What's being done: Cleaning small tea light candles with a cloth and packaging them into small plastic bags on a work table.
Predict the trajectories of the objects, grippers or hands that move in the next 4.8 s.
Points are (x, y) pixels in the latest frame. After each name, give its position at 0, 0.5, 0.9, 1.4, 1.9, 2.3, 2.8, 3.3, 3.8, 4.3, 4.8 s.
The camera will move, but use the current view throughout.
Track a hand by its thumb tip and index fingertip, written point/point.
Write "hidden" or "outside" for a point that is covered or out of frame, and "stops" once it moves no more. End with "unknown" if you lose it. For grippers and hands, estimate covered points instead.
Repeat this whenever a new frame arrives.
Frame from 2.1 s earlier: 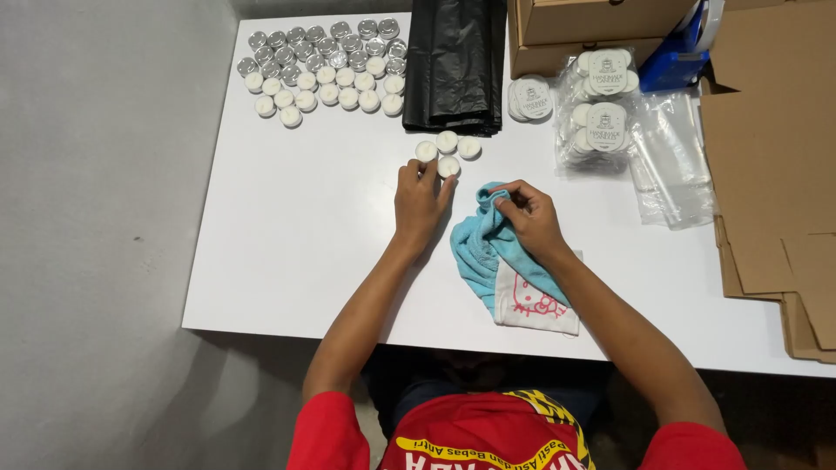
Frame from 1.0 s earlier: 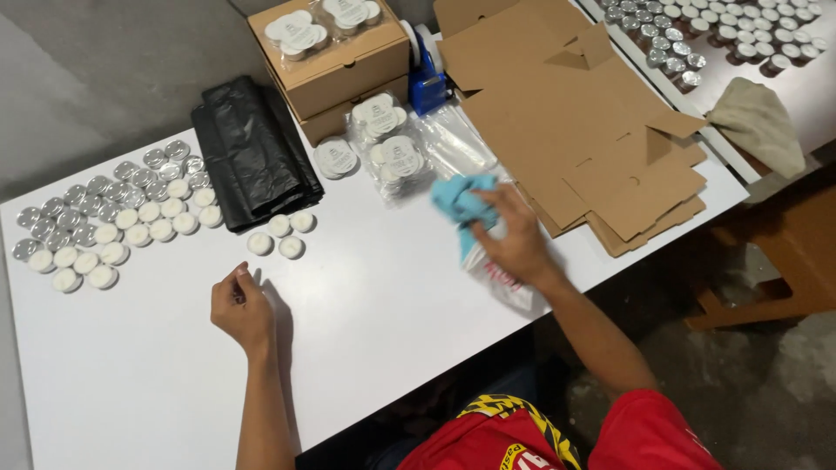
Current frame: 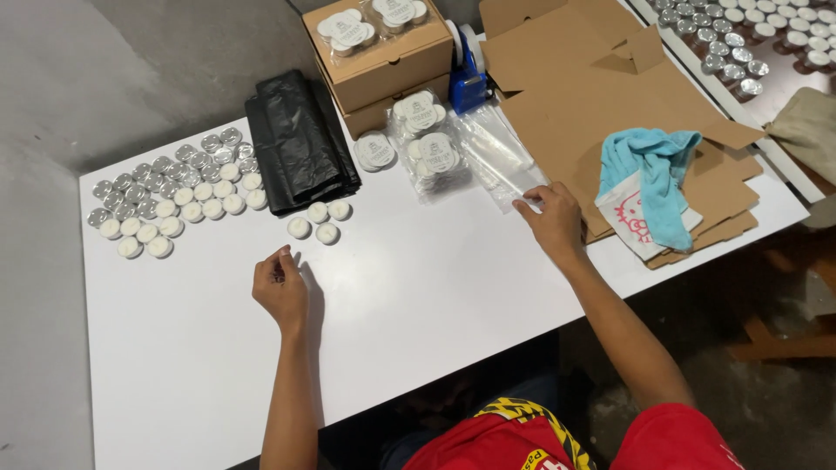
small clear plastic bag: (503, 159) (501, 156) (498, 158) (509, 165) (590, 207) (474, 243) (372, 239) (357, 249) (351, 256) (315, 260) (316, 261)
left hand: (281, 254)/(287, 252) (284, 254)/(289, 251) (282, 254)/(288, 252) (283, 255)/(288, 251) (280, 255)/(287, 249) (299, 252)/(303, 244) (310, 254)/(320, 237) (317, 258)/(319, 247) (329, 259)/(331, 254) (287, 254)/(294, 252) (290, 257)/(299, 254)
right hand: (517, 208)/(526, 200) (522, 191)/(526, 189) (513, 190)/(526, 190) (540, 185)/(552, 185) (618, 204)/(635, 197) (510, 217)/(513, 208) (396, 214)/(401, 207) (384, 234)/(389, 233) (379, 237)/(381, 236) (370, 222)/(369, 213) (347, 218)/(352, 201)

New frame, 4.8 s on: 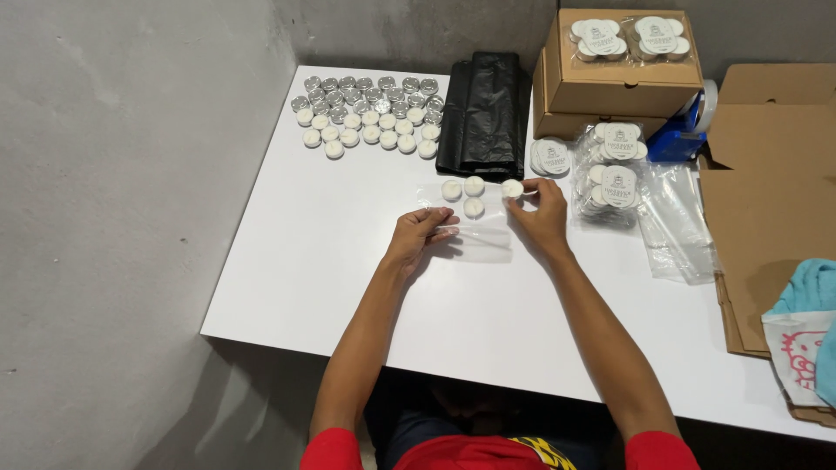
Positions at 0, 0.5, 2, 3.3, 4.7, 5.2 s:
small clear plastic bag: (464, 225) (472, 227) (501, 247) (502, 253) (486, 231) (486, 224)
white tea light candle: (512, 189) (530, 216) (503, 235) (482, 225) (463, 209) (468, 214)
white tea light candle: (474, 208) (474, 208) (474, 208) (474, 208) (502, 219) (487, 228)
left hand: (445, 210)/(450, 212) (451, 214)/(455, 216) (486, 243)/(490, 231) (478, 230)/(484, 229) (455, 213)/(465, 203) (459, 218)/(467, 211)
right hand: (508, 202)/(520, 189) (525, 228)/(542, 211) (503, 248)/(503, 231) (510, 244)/(501, 226) (510, 231)/(502, 205) (503, 234)/(497, 218)

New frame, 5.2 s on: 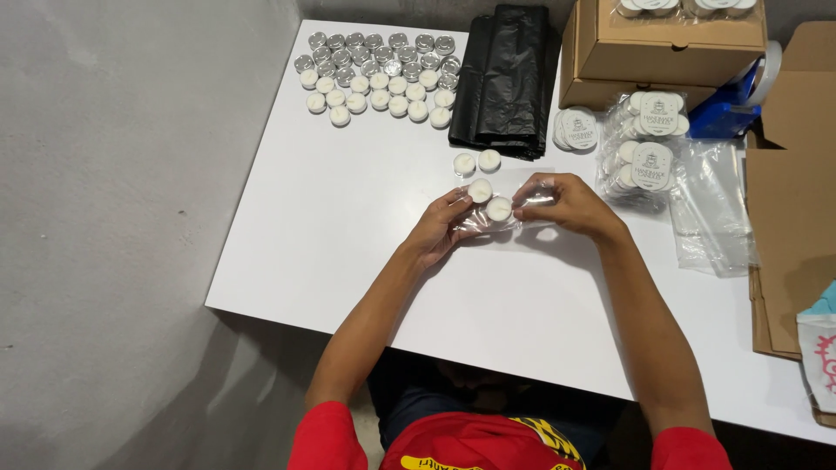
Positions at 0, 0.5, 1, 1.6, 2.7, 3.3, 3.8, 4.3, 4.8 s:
small clear plastic bag: (499, 205) (504, 212) (507, 213) (494, 199) (473, 186) (503, 208) (507, 211) (509, 203) (509, 203)
white tea light candle: (479, 192) (483, 193) (484, 195) (464, 181) (441, 174) (472, 188) (478, 195) stops
white tea light candle: (499, 209) (480, 218) (488, 222) (470, 207) (450, 197) (476, 214) (479, 219) stops
white tea light candle: (489, 161) (489, 161) (489, 161) (489, 161) (539, 143) (537, 194) (528, 212) (508, 214) (506, 216)
left hand: (470, 197)/(479, 188) (474, 203)/(485, 192) (485, 205)/(494, 198) (464, 194)/(473, 183) (424, 169)/(452, 170) (452, 184)/(480, 188) (458, 190)/(482, 194) (466, 194)/(479, 192) (471, 200)/(478, 189)
right hand: (517, 217)/(511, 199) (524, 208)/(502, 206) (528, 205)/(497, 197) (548, 187)/(526, 177) (539, 160)/(548, 135) (544, 211)/(536, 181) (543, 217)/(523, 196) (547, 206)/(520, 201) (537, 200)/(509, 201)

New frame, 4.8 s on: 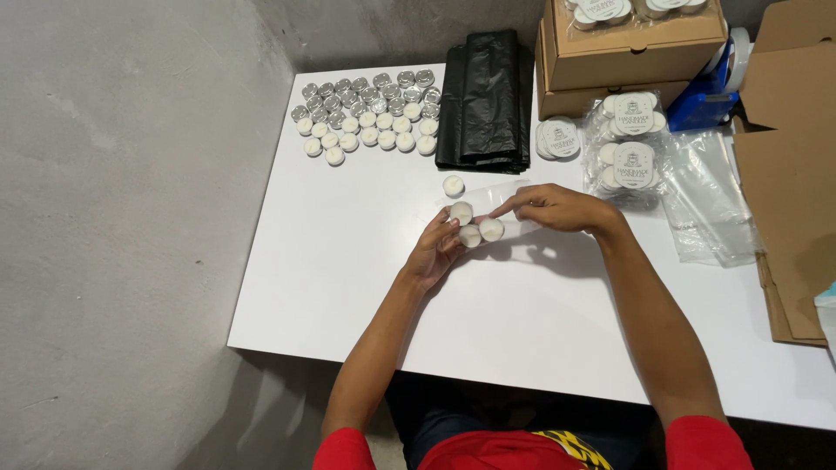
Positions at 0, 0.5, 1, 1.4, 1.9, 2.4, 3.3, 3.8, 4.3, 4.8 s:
small clear plastic bag: (494, 217) (450, 200) (409, 191) (451, 199) (470, 207) (472, 205) (492, 215) (519, 222) (519, 226) (512, 224)
white tea light candle: (461, 213) (418, 198) (385, 191) (418, 197) (443, 203) (442, 203) (476, 233) (504, 239) (503, 246) (499, 245)
white tea light candle: (470, 236) (431, 217) (402, 205) (433, 216) (454, 225) (453, 225) (502, 238) (530, 241) (528, 245) (524, 245)
white tea light candle: (491, 230) (447, 203) (412, 187) (450, 204) (474, 216) (474, 216) (509, 217) (532, 221) stops
white tea light candle: (453, 185) (453, 185) (452, 185) (499, 160) (485, 194) (464, 193) (484, 211) (506, 220) (508, 228) (501, 225)
left hand: (457, 219)/(465, 207) (404, 195)/(429, 186) (358, 193)/(390, 177) (394, 192)/(431, 183) (421, 201)/(455, 192) (421, 200)/(450, 193) (468, 216)/(472, 197) (486, 219)/(494, 208) (502, 228)/(508, 209) (494, 216)/(515, 194)
right hand: (520, 211)/(493, 215) (537, 162)/(524, 157) (446, 199)/(465, 180) (504, 176)/(502, 148) (497, 208)/(484, 181) (492, 189)/(480, 185) (508, 201)/(499, 191) (533, 202)/(529, 204) (536, 207)/(534, 214) (552, 135)/(561, 119)

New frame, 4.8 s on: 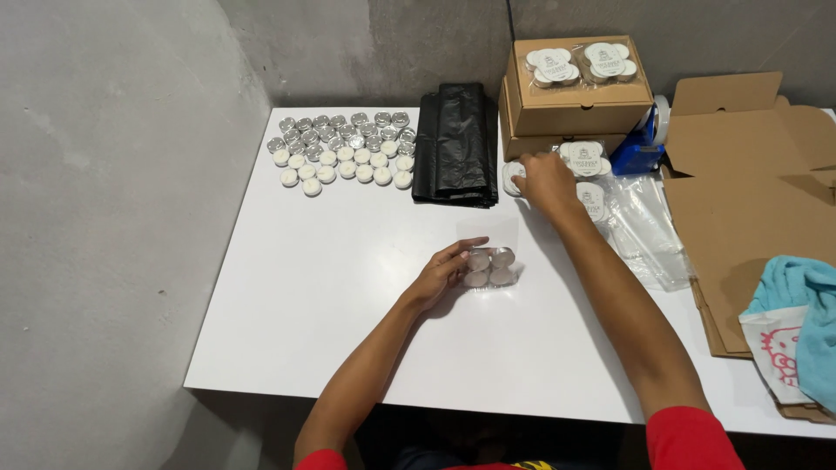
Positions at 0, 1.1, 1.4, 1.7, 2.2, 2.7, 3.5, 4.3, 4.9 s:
small clear plastic bag: (489, 257) (486, 258) (484, 258) (485, 260) (487, 263) (488, 264) (490, 269) (488, 274) (489, 276)
white printed paper label: (519, 178) (520, 152) (542, 189) (531, 196) (522, 201) (490, 218) (489, 258) (487, 271) (488, 273)
left hand: (472, 249)/(490, 230) (465, 253)/(483, 237) (464, 254)/(481, 237) (468, 254)/(484, 238) (477, 266)/(489, 235) (474, 280)/(486, 243) (475, 284)/(488, 248) stops
right hand: (518, 179)/(524, 165) (529, 156)/(537, 158) (547, 182)/(537, 180) (538, 197)/(522, 183) (529, 199)/(500, 170) (497, 215)/(491, 195) (500, 241)/(500, 239) (502, 254)/(502, 253) (498, 252)/(497, 252)

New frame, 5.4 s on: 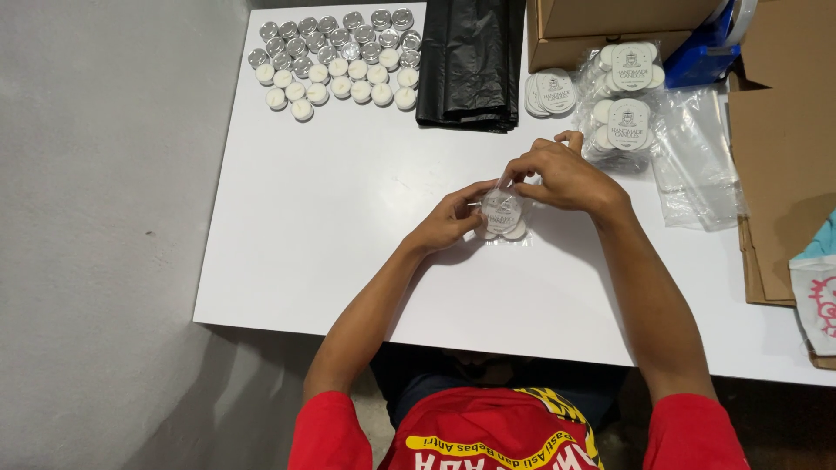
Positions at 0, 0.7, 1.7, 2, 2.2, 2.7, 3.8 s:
left hand: (480, 221)/(501, 183) (481, 217)/(501, 178) (479, 214)/(501, 178) (484, 210)/(500, 174) (484, 199)/(491, 179) (478, 193)/(484, 186) (481, 200)/(481, 216)
right hand: (514, 190)/(511, 188) (515, 196)/(514, 197) (523, 206)/(525, 176) (526, 195)/(527, 196) (525, 195)/(525, 181) (536, 193)/(535, 183) (537, 198)/(527, 199)

